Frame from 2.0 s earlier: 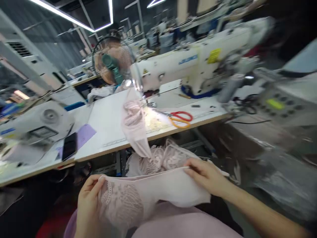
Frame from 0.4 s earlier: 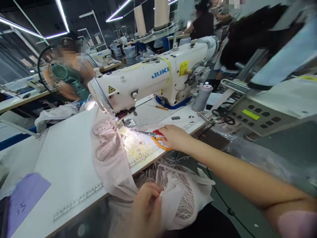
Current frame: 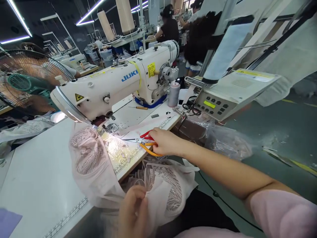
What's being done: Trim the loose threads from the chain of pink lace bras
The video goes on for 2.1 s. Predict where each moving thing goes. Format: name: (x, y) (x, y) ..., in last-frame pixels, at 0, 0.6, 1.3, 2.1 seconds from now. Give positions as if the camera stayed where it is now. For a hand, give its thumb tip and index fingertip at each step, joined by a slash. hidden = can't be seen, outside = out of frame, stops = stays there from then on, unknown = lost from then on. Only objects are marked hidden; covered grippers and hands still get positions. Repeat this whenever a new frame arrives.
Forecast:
red and orange handled scissors: (145, 142) (177, 207) (175, 200) (178, 196)
pink lace bra: (163, 192) (156, 219) (155, 216) (154, 214)
left hand: (145, 196)/(146, 203) (150, 201)/(146, 206) (147, 202)/(142, 206) (148, 198)/(142, 203)
right hand: (149, 146)/(149, 142) (187, 220)/(183, 217) (182, 224)/(183, 198) (177, 208)/(187, 198)

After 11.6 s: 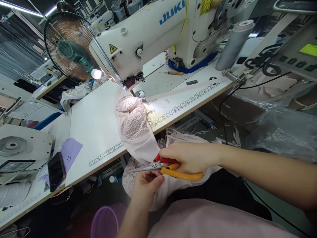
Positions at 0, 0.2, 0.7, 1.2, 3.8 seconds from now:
red and orange handled scissors: (166, 169) (164, 170) (178, 179) (193, 188) hidden
pink lace bra: (135, 124) (135, 124) (133, 126) (133, 127) (130, 129)
left hand: (164, 176)/(160, 177) (165, 176)/(161, 172) (160, 171)/(159, 175) (162, 171)/(160, 178) (168, 183)/(167, 182)

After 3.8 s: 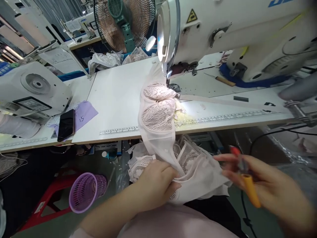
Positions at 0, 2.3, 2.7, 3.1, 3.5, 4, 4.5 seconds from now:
red and orange handled scissors: hidden (227, 179) (240, 166) (245, 170) (241, 160) (229, 154) (222, 170)
pink lace bra: (191, 182) (189, 193) (212, 199) (203, 196) (198, 191) (189, 187) (181, 183)
left hand: (177, 183)/(176, 181) (184, 165)/(185, 141) (204, 171)/(209, 145) (203, 167)/(203, 170) (202, 162)/(196, 159) (203, 160)/(197, 167) (194, 157)/(188, 159)

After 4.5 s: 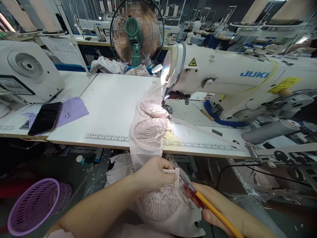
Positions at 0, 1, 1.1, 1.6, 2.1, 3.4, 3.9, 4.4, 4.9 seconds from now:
red and orange handled scissors: (199, 196) (197, 196) (197, 196) (195, 197) (192, 197) (198, 193) (193, 194) (194, 195) (193, 198)
pink lace bra: (161, 205) (160, 201) (159, 201) (161, 201) (161, 199) (161, 200) (163, 200) (165, 201) (166, 201)
left hand: (177, 179)/(172, 180) (179, 178)/(164, 177) (179, 177)/(165, 176) (180, 177)/(165, 176) (179, 177)/(167, 178) (180, 181)/(176, 186) (177, 182)/(178, 189) (179, 184)/(178, 190) (179, 186)/(178, 191)
right hand: (205, 217)/(196, 208) (196, 215)/(202, 208) (197, 215)/(202, 208) (188, 201)/(196, 209) (183, 198)/(195, 206) (188, 200)/(204, 200) (186, 202)/(199, 201) (186, 203)/(199, 202) (184, 205)/(199, 209)

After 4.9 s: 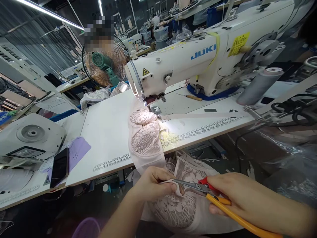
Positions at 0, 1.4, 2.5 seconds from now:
pink lace bra: (175, 209) (179, 210) (181, 211)
left hand: (181, 189)/(186, 194) (183, 188)/(190, 190) (188, 194)/(193, 197)
right hand: (204, 205)/(221, 204) (211, 207)/(226, 206) (210, 209)/(221, 206)

